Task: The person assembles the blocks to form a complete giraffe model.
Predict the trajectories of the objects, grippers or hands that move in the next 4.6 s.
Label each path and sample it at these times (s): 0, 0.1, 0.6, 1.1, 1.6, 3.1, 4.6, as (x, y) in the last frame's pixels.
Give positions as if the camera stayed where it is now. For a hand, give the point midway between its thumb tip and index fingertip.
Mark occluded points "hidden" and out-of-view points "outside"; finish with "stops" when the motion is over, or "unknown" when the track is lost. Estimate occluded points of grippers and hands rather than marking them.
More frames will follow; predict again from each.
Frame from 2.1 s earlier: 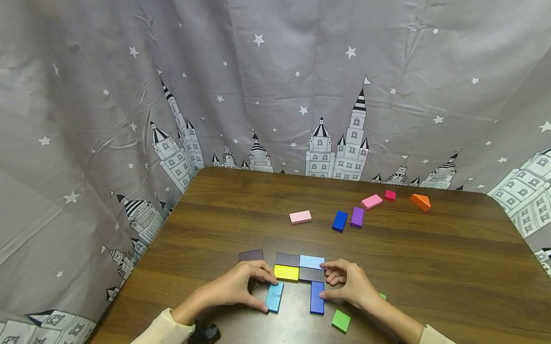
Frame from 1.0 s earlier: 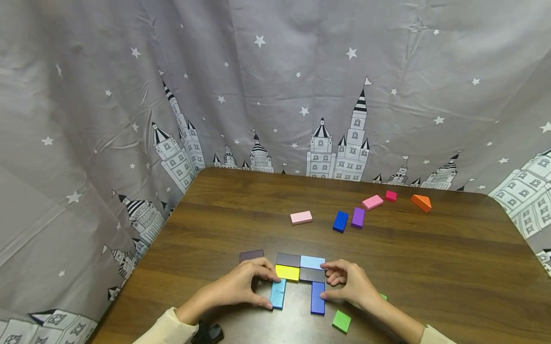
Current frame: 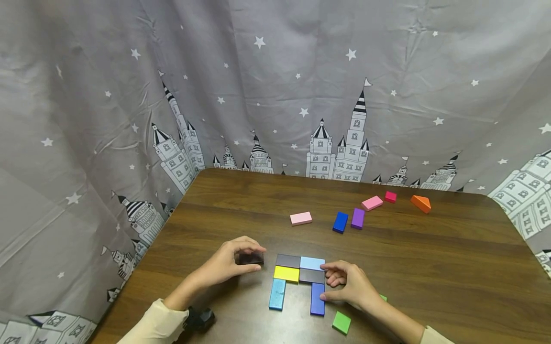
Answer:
dark brown rectangular block: (251, 258) (251, 258) (251, 258) (251, 258) (252, 258) (261, 263) (262, 267)
left hand: (253, 259) (250, 255) (243, 252) (240, 258) (239, 259) (249, 265) (252, 267)

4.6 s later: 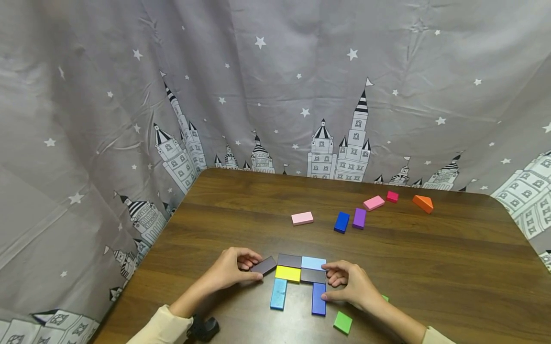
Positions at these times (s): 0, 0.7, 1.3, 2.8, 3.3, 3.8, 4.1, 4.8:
green square block: (343, 323) (343, 323) (343, 323) (342, 322) (338, 327) (314, 326) (301, 321) (283, 314)
left hand: (253, 267) (267, 259) (271, 264) stops
right hand: (312, 281) (312, 281) (313, 281) (333, 325) (328, 329) (304, 327) (291, 321) (274, 317)

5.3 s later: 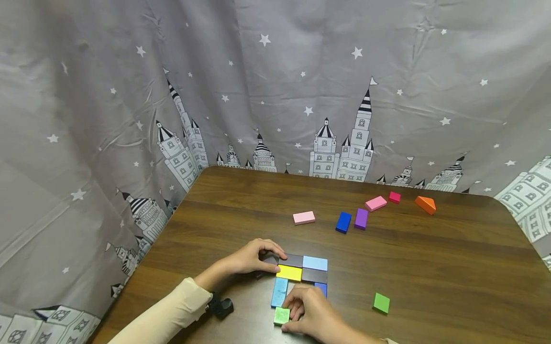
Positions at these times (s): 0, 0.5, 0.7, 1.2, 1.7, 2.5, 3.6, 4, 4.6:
right hand: (273, 319) (271, 320) (271, 320) (267, 320) (268, 320) (273, 315) (361, 291) (373, 297) (372, 304)

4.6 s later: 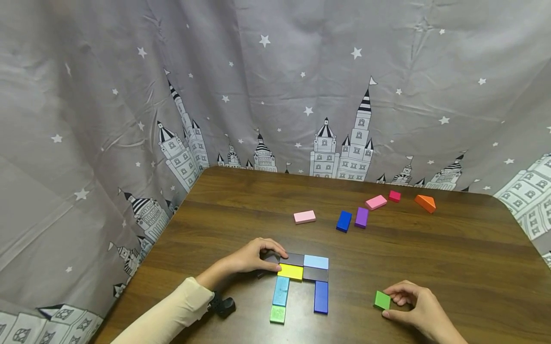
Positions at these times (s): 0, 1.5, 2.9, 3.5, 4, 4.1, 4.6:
green square block: (382, 300) (333, 317) (318, 323) stops
right hand: (373, 302) (324, 318) (311, 326) stops

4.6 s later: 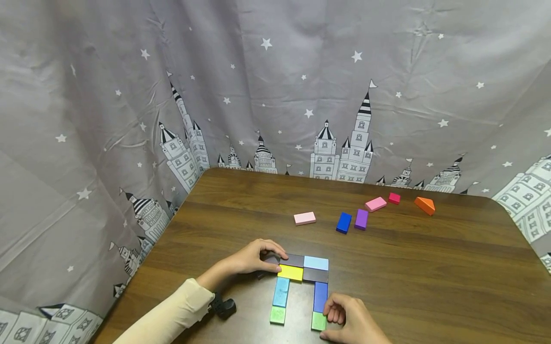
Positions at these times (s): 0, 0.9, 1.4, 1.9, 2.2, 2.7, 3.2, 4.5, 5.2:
dark blue rectangular block: (343, 223) (343, 223) (343, 223) (343, 223) (343, 223) (344, 222) (344, 223) (339, 252) (338, 259)
right hand: (312, 325) (315, 313) (333, 255) (339, 222) (336, 218) (334, 220) (334, 223) (329, 251) (326, 260)

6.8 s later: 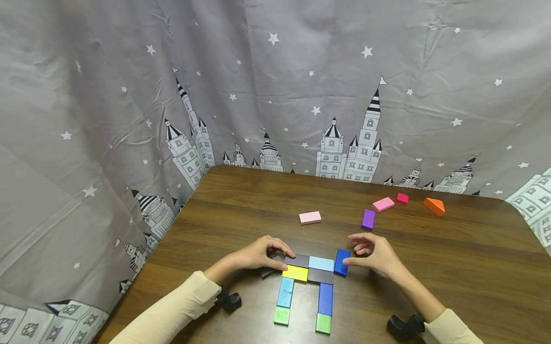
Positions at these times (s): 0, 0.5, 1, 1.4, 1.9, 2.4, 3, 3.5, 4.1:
purple rectangular block: (368, 219) (368, 219) (368, 219) (368, 219) (368, 219) (368, 219) (367, 219) (365, 220) (353, 226)
right hand: (337, 248) (360, 227) (362, 219) (361, 217) (359, 218) (359, 220) (358, 220) (356, 221) (344, 227)

